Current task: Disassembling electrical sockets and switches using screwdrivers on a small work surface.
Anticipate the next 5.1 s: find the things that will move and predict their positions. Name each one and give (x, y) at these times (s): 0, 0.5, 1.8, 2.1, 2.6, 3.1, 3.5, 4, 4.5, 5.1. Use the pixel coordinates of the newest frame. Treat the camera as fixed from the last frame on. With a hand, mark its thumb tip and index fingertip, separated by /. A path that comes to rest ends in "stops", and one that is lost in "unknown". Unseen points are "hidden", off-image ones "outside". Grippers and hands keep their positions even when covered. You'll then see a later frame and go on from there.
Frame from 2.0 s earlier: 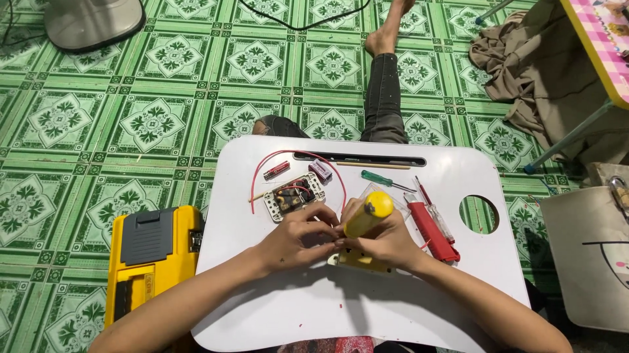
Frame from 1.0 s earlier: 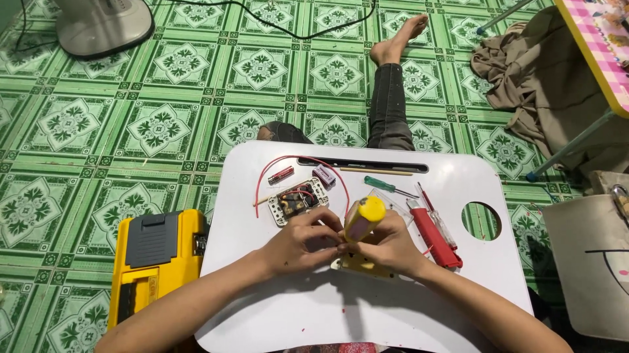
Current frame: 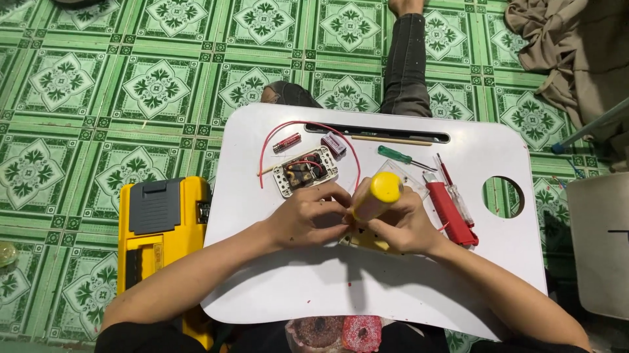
yellow and red screwdriver: (374, 199) (390, 206) (372, 195) (375, 192) (385, 197) (369, 196) (375, 185) (391, 187) (366, 188) (376, 200)
right hand: (355, 219)/(350, 217) (358, 229)/(363, 216) (357, 225)/(356, 224) (359, 224)/(366, 224) (354, 222)/(359, 220) (359, 222)/(355, 215) (357, 222)/(353, 208) (353, 222)/(353, 211) (355, 224)/(351, 217) (349, 222)/(352, 225)

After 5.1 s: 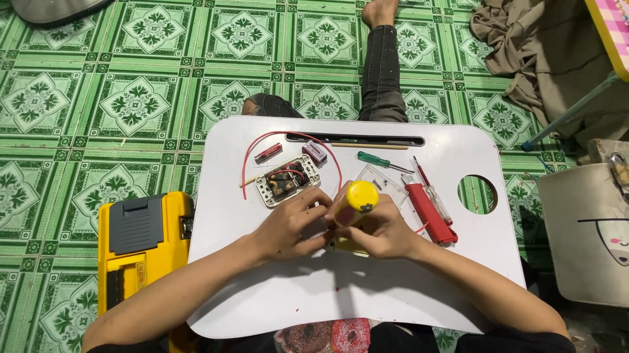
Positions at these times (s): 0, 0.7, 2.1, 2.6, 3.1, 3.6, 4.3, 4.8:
yellow and red screwdriver: (355, 204) (369, 211) (436, 147) (433, 151) stops
cream socket faceplate with two red wire leads: (352, 245) (356, 245) (359, 235) (372, 241) (374, 248) (359, 212) (354, 219) (347, 219)
cream plastic socket back box: hidden hidden hidden hidden (374, 273) (374, 273) (369, 270) (504, 215)
left hand: (334, 231)/(323, 226) (334, 230)/(325, 224) (366, 195)/(372, 192) (356, 261)/(375, 218) (378, 265)/(385, 232) (365, 222)/(370, 201) (354, 219)/(365, 220) (349, 200)/(344, 220)
right hand: (330, 227)/(333, 230) (335, 229)/(338, 219) (465, 181)/(462, 171) (450, 186)/(452, 177) (446, 186)/(448, 179) (446, 185)/(455, 175) (399, 286)/(382, 272) (539, 240)/(534, 228)

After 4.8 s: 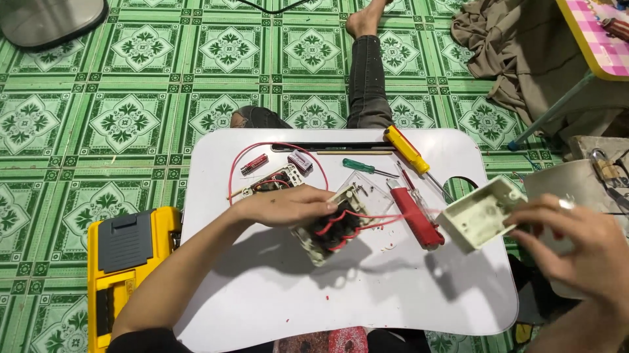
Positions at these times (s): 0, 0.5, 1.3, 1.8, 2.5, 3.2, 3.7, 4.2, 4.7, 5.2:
cream socket faceplate with two red wire leads: (333, 226) (334, 201) (323, 174) stops
cream plastic socket back box: (484, 214) (467, 160) (450, 159) stops
left hand: (333, 207)/(331, 226) (337, 191)/(346, 196) (316, 168)/(330, 145) (323, 168)/(338, 154) (322, 167)/(335, 158) (326, 170)/(335, 167) (328, 171)/(333, 170) (328, 173)/(332, 173) (328, 175)/(337, 166) (327, 173)/(336, 164)
right hand: (521, 237)/(515, 225) (481, 172)/(480, 161) (368, 296)/(373, 285) (374, 249)/(374, 248) (370, 229)/(371, 227) (387, 224)/(385, 220) (384, 208)/(377, 201) (365, 226)/(368, 224) (371, 221)/(378, 217) (365, 260)/(365, 260)

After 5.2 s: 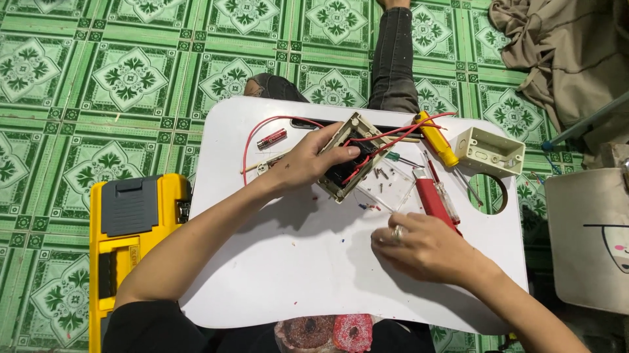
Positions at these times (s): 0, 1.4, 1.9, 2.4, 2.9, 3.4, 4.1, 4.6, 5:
cream socket faceplate with two red wire leads: (352, 157) (351, 156) (349, 154) (350, 158) (352, 159) (353, 156) (352, 155) (351, 157) (390, 195)
left hand: (361, 155)/(368, 145) (354, 151)/(365, 143) (352, 144)/(362, 143) (351, 147)/(363, 146) (345, 146)/(354, 125) (343, 143)/(347, 120) (344, 144)/(345, 118) (343, 138)/(368, 133) (373, 179)/(398, 179)
right hand: (381, 249)/(381, 249) (398, 296)/(387, 276) (399, 304)/(389, 293) (352, 310)/(325, 294) (358, 307)/(345, 238) (332, 314)/(301, 265) (322, 326)/(288, 281) (319, 293)/(301, 235) (350, 232)/(351, 207)

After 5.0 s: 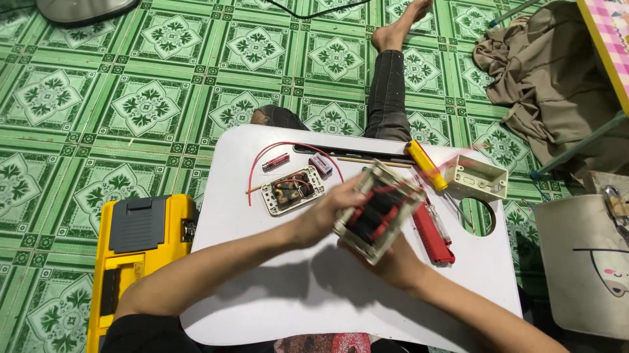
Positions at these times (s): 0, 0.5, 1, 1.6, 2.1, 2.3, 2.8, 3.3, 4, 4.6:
yellow and red screwdriver: (432, 174) (432, 174) (432, 174) (432, 174) (425, 166) (431, 168) (490, 189) (474, 194) stops
cream socket faceplate with two red wire leads: (378, 213) (488, 269) (393, 278) (357, 267) (360, 263) stops
left hand: (362, 197)/(386, 198) (476, 243)/(483, 252) (394, 300)/(402, 275) (347, 285)/(377, 239) (355, 276)/(370, 245) (356, 276)/(373, 245) (357, 275)/(372, 244) (362, 272)/(373, 248) (367, 250)/(369, 249) (367, 251)/(371, 247)
right hand: (345, 250)/(345, 226) (354, 225)/(354, 224) (402, 217)/(413, 215) (447, 181)/(451, 179) (427, 178)/(430, 159) (432, 181)/(439, 155) (479, 201)/(486, 169) (477, 205)/(473, 179) (474, 200)/(468, 173) (474, 198)/(473, 175)

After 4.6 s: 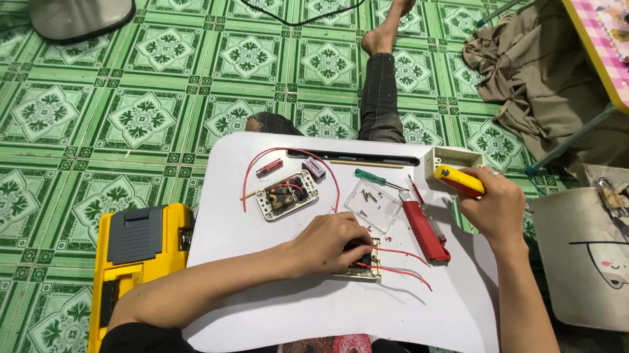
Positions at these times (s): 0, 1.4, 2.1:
yellow and red screwdriver: (467, 184) (516, 183) (514, 174)
left hand: (362, 249)/(367, 245) (365, 246)/(365, 244) (362, 234)/(372, 225)
right hand: (467, 193)/(465, 170) (487, 187)/(491, 189) (491, 179)/(491, 165)

